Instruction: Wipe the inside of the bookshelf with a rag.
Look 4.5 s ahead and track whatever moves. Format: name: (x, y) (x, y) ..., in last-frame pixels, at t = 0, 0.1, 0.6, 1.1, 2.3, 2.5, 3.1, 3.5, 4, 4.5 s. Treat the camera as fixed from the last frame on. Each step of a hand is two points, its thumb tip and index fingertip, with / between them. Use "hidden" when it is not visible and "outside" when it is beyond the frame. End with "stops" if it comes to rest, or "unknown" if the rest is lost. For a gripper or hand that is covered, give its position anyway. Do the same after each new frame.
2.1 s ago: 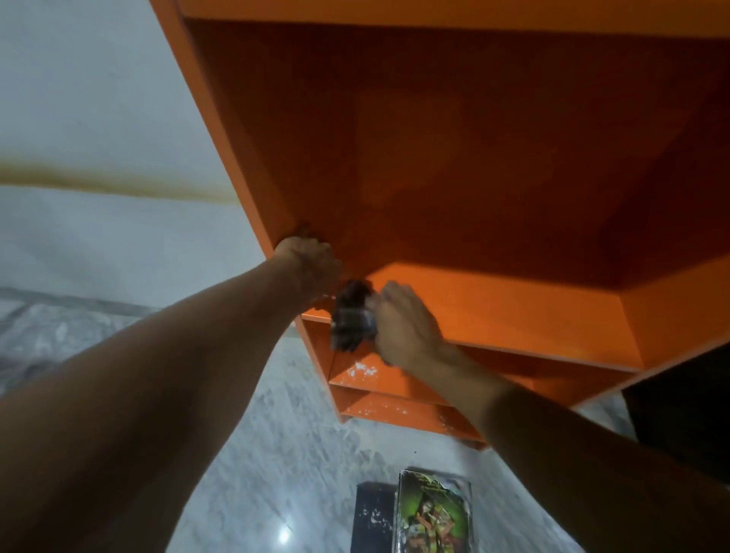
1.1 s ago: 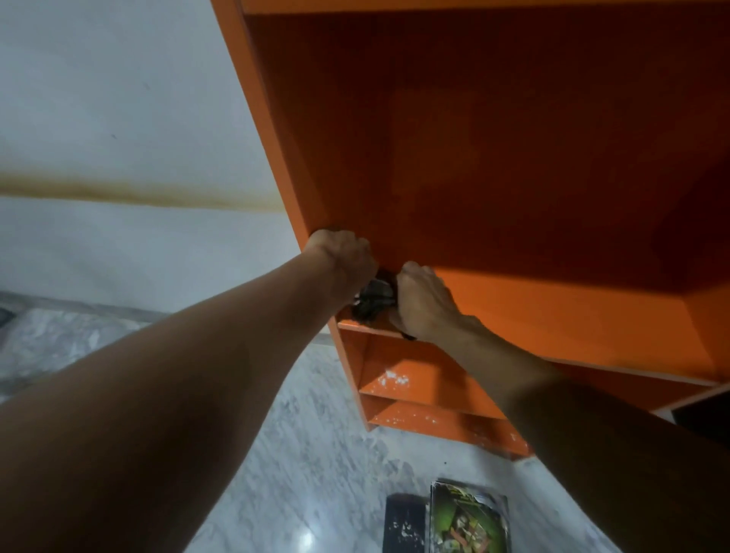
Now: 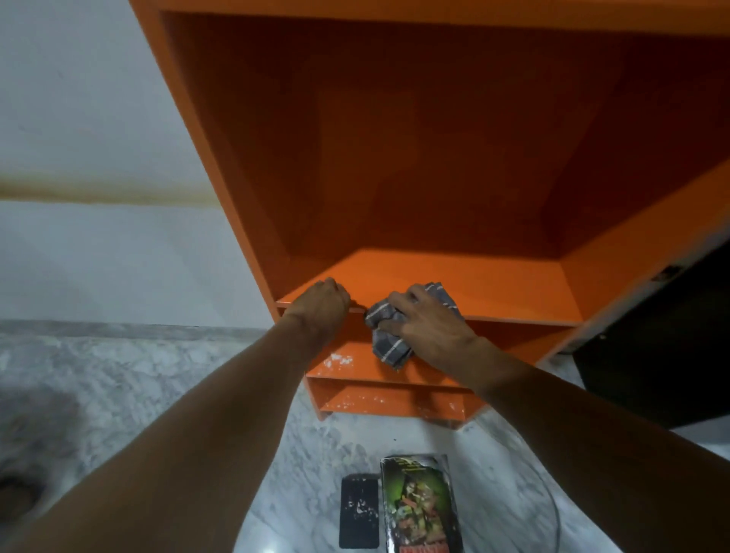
gray plaid rag: (399, 324) (437, 326) (548, 336) (535, 365) (474, 364) (470, 360) (469, 361) (464, 350) (473, 427) (455, 359)
left hand: (332, 305)/(339, 295) (357, 304)/(365, 290) (491, 304)/(494, 291) (485, 306)/(486, 295) (456, 362)/(464, 349) (459, 359)/(462, 346) (448, 360)/(457, 349) (437, 372)/(423, 352) (437, 377)/(425, 359) (430, 375)/(426, 353)
right hand: (399, 329)/(378, 316) (437, 334)/(416, 321) (558, 346)/(544, 335) (552, 367)/(541, 356) (499, 373)/(482, 368) (488, 368)/(473, 358) (483, 368)/(474, 366) (475, 351)/(472, 347) (492, 429)/(479, 426) (462, 360)/(458, 359)

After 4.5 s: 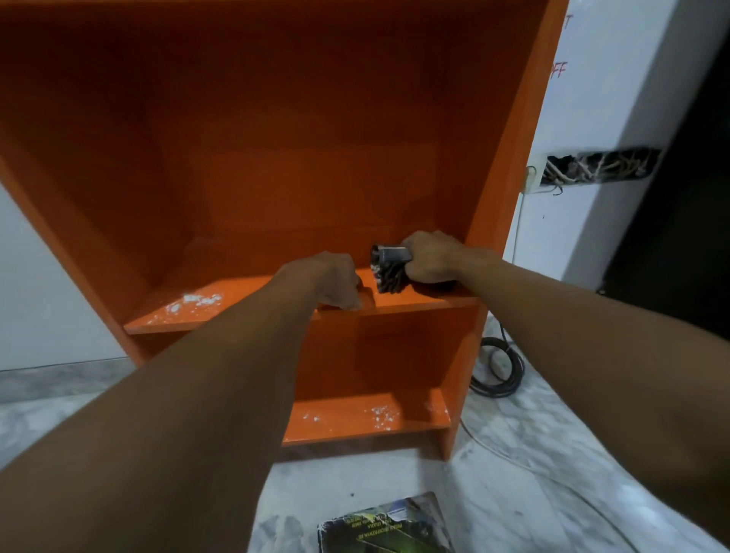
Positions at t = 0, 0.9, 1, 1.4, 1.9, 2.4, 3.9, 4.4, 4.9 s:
gray plaid rag: (394, 268) (350, 259) (334, 278) (324, 249) (324, 260) (279, 250) (170, 372) (165, 335) (295, 323)
left hand: (357, 301)/(351, 280) (288, 285)/(291, 280) (282, 286)/(288, 281) (272, 280)/(270, 281) (259, 288)/(276, 286) (137, 276)/(148, 273) (110, 287)/(112, 283) (115, 305)/(121, 279) (247, 310)/(246, 297)
right hand: (405, 266)/(398, 268) (361, 272)/(361, 269) (350, 290)/(343, 282) (345, 271)/(338, 263) (337, 269)/(343, 274) (293, 266)/(290, 272) (179, 370)/(152, 359) (168, 355)/(151, 348) (307, 340)/(292, 338)

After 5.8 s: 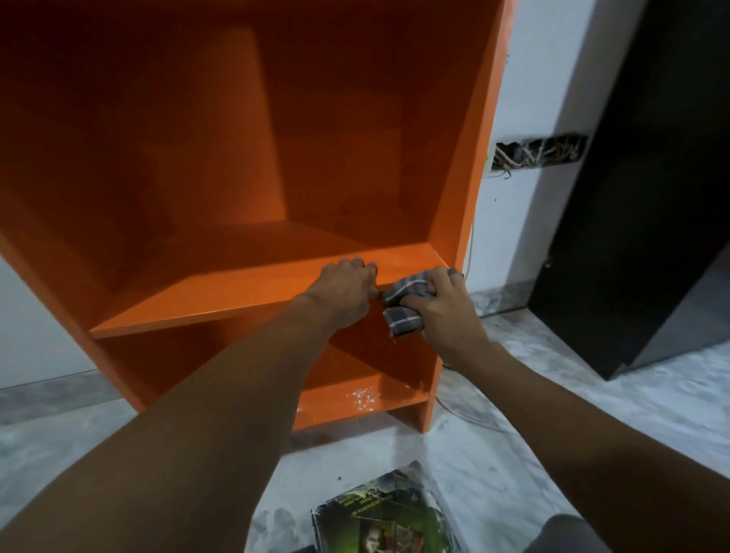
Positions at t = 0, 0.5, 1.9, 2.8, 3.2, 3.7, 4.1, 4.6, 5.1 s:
gray plaid rag: (408, 302) (395, 331) (384, 376) (394, 400) (366, 364) (350, 407) (345, 359) (323, 371) (275, 454)
left hand: (370, 285)/(368, 268) (365, 311)/(377, 272) (372, 368)/(374, 366) (352, 397)/(344, 382) (325, 426)/(318, 396) (320, 416)/(323, 405) (325, 421)/(320, 382) (283, 436)/(272, 393) (254, 458)/(262, 415)
right hand: (411, 311)/(408, 303) (422, 336)/(404, 310) (402, 368)/(389, 363) (418, 396)/(405, 398) (377, 362)/(376, 359) (369, 407)/(350, 400) (348, 364)/(341, 357) (336, 375)/(336, 378) (283, 465)/(275, 455)

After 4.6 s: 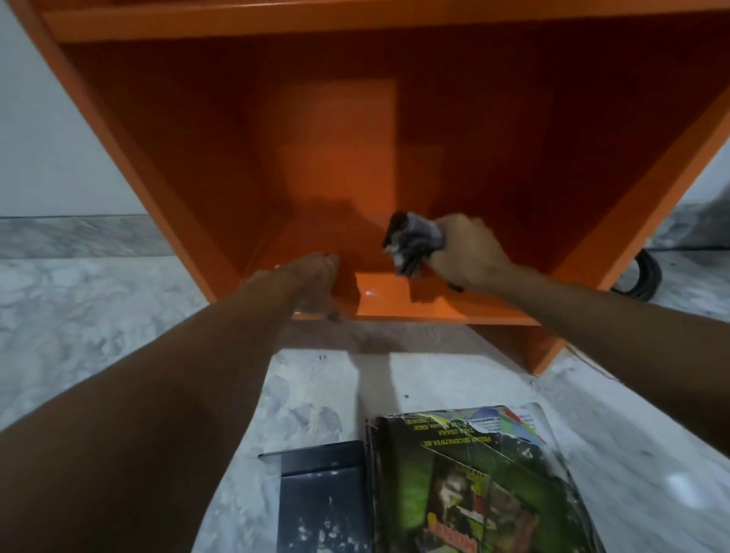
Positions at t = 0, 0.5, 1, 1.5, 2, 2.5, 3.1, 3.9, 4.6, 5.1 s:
gray plaid rag: (413, 242) (328, 335) (349, 255) (274, 241) (245, 314) (258, 322) (471, 330) (514, 307) (460, 312) (434, 340)
left hand: (342, 320)/(337, 267) (302, 336)/(321, 290) (250, 296)/(267, 261) (215, 284)/(231, 243) (210, 273)/(222, 248) (210, 271)/(223, 247) (371, 296)/(379, 288) (452, 320)/(456, 307) (416, 316)/(402, 328) (379, 344)/(396, 329)
right hand: (432, 253)/(431, 256) (337, 350)/(328, 337) (344, 267)/(369, 263) (290, 252)/(288, 254) (267, 322)/(257, 310) (270, 337)/(258, 334) (483, 346)/(478, 349) (534, 318)/(523, 299) (460, 326)/(467, 306) (428, 374)/(456, 346)

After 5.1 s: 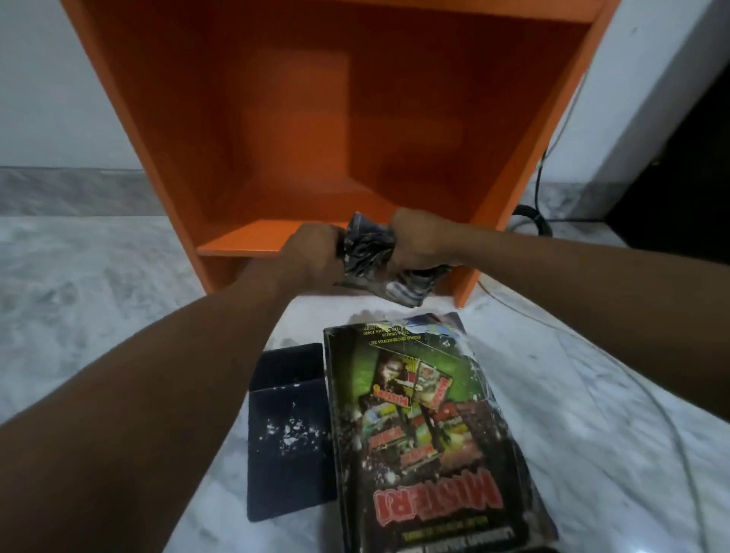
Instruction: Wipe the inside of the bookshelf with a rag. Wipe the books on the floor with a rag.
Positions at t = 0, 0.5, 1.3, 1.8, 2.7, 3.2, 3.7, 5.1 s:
gray plaid rag: (379, 258) (459, 292) (422, 311) (425, 327) (498, 254) (483, 83) (423, 218) (410, 383)
Misteri magazine: (424, 436) (424, 436) (424, 436) (423, 450) (447, 369) (446, 221) (374, 208) (368, 174)
left hand: (337, 261)/(350, 253) (416, 287)/(425, 280) (381, 304)/(377, 302) (372, 347)/(347, 332) (419, 248)/(424, 260) (377, 29)/(385, 49) (316, 28)/(328, 49) outside/(322, 12)
right hand: (374, 280)/(396, 263) (479, 294)/(491, 300) (441, 300)/(449, 310) (448, 327)/(452, 335) (529, 258)/(523, 264) (512, 131)/(486, 73) (429, 248)/(391, 207) (399, 354)/(363, 324)

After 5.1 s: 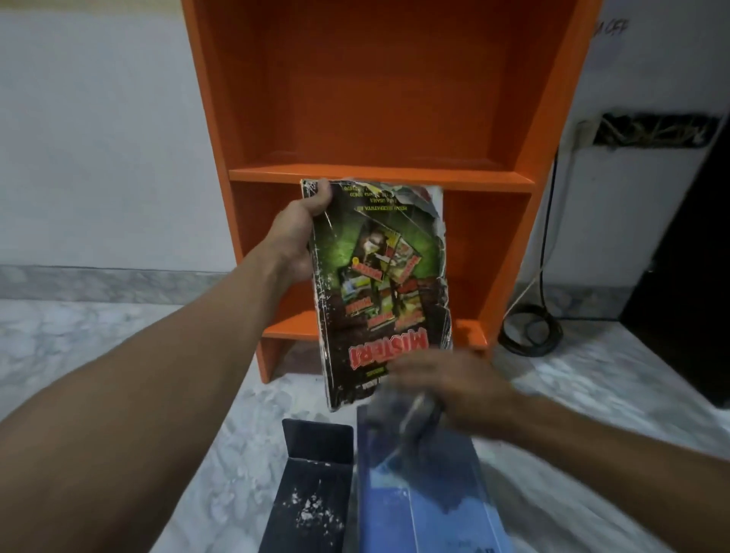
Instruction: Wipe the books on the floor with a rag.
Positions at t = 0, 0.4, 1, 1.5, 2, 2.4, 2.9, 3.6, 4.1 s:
gray plaid rag: (408, 424) (368, 325) (388, 302) (426, 232) (429, 200) (407, 456) (413, 289) (524, 253) (480, 202)
Misteri magazine: (380, 288) (413, 280) (409, 282) (391, 280) (383, 274) (361, 260) (405, 237) (411, 247) (418, 263)
left hand: (336, 180)/(360, 206) (354, 173)/(385, 179) (350, 162)/(386, 170) (331, 158)/(367, 167) (328, 154)/(363, 165) (302, 147)/(337, 149) (377, 136)/(391, 161) (370, 199)/(366, 199) (375, 205)/(378, 200)
right hand: (399, 399)/(378, 382) (374, 352)/(348, 317) (402, 323)/(372, 287) (441, 264)/(416, 213) (440, 206)/(439, 158) (400, 440)/(373, 429) (388, 334)/(388, 327) (462, 293)/(463, 275) (498, 237)/(481, 177)

